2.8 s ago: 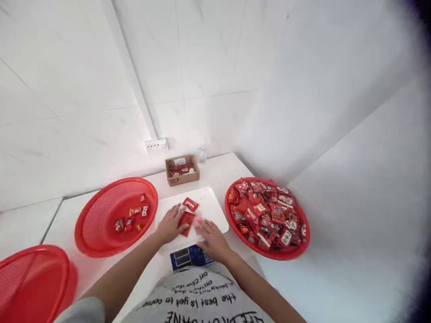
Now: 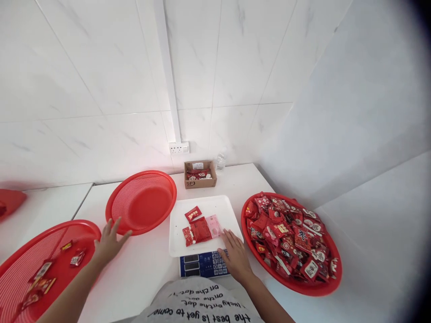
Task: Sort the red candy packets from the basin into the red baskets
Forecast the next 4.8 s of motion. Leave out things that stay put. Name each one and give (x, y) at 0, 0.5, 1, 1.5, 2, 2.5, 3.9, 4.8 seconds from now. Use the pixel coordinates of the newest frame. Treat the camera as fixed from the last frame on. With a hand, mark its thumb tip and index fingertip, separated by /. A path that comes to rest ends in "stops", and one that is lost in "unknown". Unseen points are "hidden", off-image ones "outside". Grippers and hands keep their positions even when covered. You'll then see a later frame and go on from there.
red plastic mesh basket: (141, 202) (136, 209) (133, 208) stops
red candy packet with cream label: (193, 214) (193, 214) (193, 214) (193, 214) (193, 214) (193, 214) (174, 247) (135, 225)
large red and yellow candy packet: (201, 231) (201, 231) (201, 231) (201, 231) (201, 231) (201, 231) (201, 231) (188, 238)
right hand: (219, 248)/(219, 232) (218, 247)/(219, 232) (218, 245)/(220, 231) (217, 243)/(219, 231) (217, 243)/(219, 231) (217, 244)/(219, 231) (185, 243)/(187, 252) (192, 240)/(191, 231)

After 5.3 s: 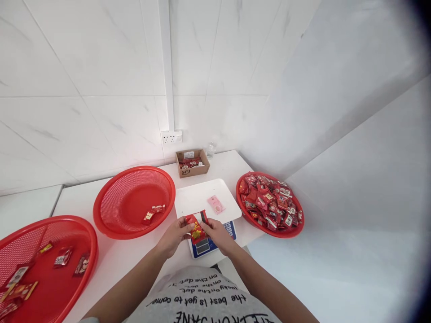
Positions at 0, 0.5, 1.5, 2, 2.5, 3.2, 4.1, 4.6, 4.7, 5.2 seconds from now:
large red and yellow candy packet: (197, 226) (195, 226) (193, 227) (192, 225) (178, 215) (135, 196) (148, 200) stops
pink candy packet: (216, 205) (216, 205) (216, 205) (216, 205) (216, 205) (215, 204) (198, 233) (196, 242) (196, 242) (207, 232)
left hand: (195, 223)/(197, 220) (196, 223)/(196, 221) (198, 226)/(200, 225) (197, 225)/(199, 225) (184, 218)/(184, 217) (142, 197)/(141, 196) (199, 229)/(198, 233) (199, 234)/(193, 240) (199, 235)/(193, 241) (160, 202)/(160, 203)
right hand: (199, 222)/(197, 226) (197, 224)/(198, 229) (196, 226)/(197, 231) (195, 226)/(198, 232) (200, 221)/(198, 225) (217, 210)/(217, 204) (199, 231)/(200, 235) (195, 239)/(200, 246) (196, 239)/(201, 247) (207, 228)/(212, 238)

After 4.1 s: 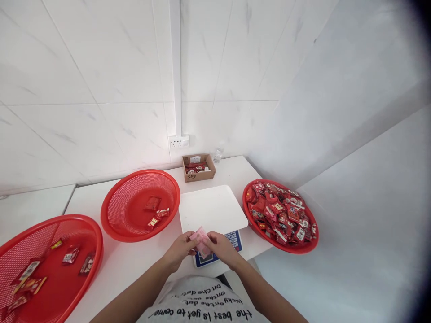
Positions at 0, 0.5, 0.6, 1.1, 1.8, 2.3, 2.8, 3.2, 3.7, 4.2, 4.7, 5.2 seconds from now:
pink candy packet: (201, 241) (198, 251) (198, 251) (210, 242) (209, 222) (203, 224) (207, 233) (202, 245) (201, 248) (202, 253) (202, 250) (200, 249)
left hand: (202, 237)/(201, 241) (202, 243)/(196, 248) (202, 243)/(195, 249) (164, 206)/(164, 207) (150, 203)/(149, 197) (152, 206)/(149, 204) (168, 207)/(168, 205) (200, 236)/(197, 247) (204, 242)/(201, 248) (206, 244)/(202, 248) (205, 246)/(204, 251) (202, 248)/(202, 251)
right hand: (202, 239)/(203, 243) (198, 247)/(203, 255) (198, 247)/(204, 257) (211, 237)/(216, 248) (211, 221)/(216, 232) (205, 222)/(208, 232) (210, 229)/(214, 240) (203, 243)/(208, 253) (201, 245)/(205, 253) (201, 249)/(209, 256) (205, 245)/(209, 255) (202, 248)/(207, 258)

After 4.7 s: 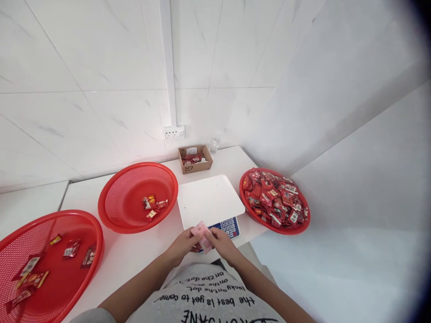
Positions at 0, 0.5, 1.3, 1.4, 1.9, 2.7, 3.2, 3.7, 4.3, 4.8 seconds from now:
pink candy packet: (202, 236) (199, 236) (202, 233) (202, 231) (195, 202) (194, 200) (191, 203) (165, 199) stops
flat plain red candy packet: hidden hidden hidden hidden hidden (260, 190) (217, 211) (214, 213) (199, 232) (200, 232)
left hand: (205, 233)/(204, 237) (201, 235)/(202, 238) (209, 229)/(210, 233) (208, 227)/(208, 231) (196, 204)/(191, 197) (193, 206)/(192, 198) (190, 203)/(189, 202) (171, 207)/(169, 206) (200, 230)/(196, 237) (200, 226)/(198, 237)
right hand: (204, 232)/(209, 241) (202, 235)/(207, 244) (204, 223)/(209, 232) (204, 221)/(207, 229) (240, 207)/(239, 201) (265, 193)/(263, 192) (221, 210)/(220, 210) (217, 211)/(216, 212) (201, 229)/(205, 233) (199, 234)/(201, 240)

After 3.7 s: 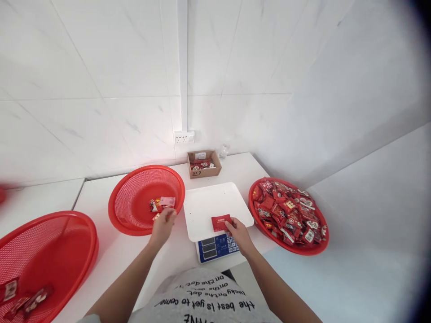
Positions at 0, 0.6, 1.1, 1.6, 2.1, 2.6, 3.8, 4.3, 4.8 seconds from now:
flat plain red candy packet: (221, 223) (204, 241) (205, 242) (207, 242) (211, 243) (204, 220) (119, 222) stops
left hand: (177, 212)/(175, 211) (206, 240)/(201, 247) (206, 236)/(203, 247) (208, 237)/(206, 249) (214, 239)/(208, 249) (207, 213)/(208, 222) (215, 208)/(214, 198) (272, 214)/(278, 205) (275, 212)/(278, 210)
right hand: (224, 221)/(223, 222) (207, 239)/(210, 243) (204, 244)/(206, 251) (208, 240)/(208, 249) (213, 239)/(213, 249) (224, 230)/(222, 237) (282, 211)/(284, 199) (296, 204)/(293, 198) (291, 208)/(289, 200)

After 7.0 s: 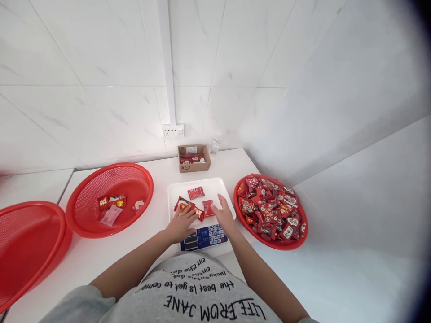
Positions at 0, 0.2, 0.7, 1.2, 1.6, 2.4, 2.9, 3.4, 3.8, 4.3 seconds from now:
red plastic mesh basket: (26, 251) (26, 251) (26, 251) (26, 251) (26, 251) (26, 251) (11, 222) (109, 183) (121, 194) (121, 194)
red plastic mesh basket: (110, 200) (110, 200) (110, 200) (110, 200) (110, 200) (80, 219) (14, 263) stops
left hand: (195, 229)/(200, 215) (194, 228)/(196, 211) (191, 225)/(194, 208) (191, 228)/(191, 207) (182, 215)/(178, 202) unknown
right hand: (213, 204)/(215, 196) (209, 217)/(206, 206) (199, 216)/(196, 206) (203, 215)/(203, 204) (208, 231)/(206, 221) (206, 226)/(202, 221) (206, 225)/(201, 221) (208, 226)/(202, 223) (208, 217)/(203, 211) (205, 212)/(206, 200)

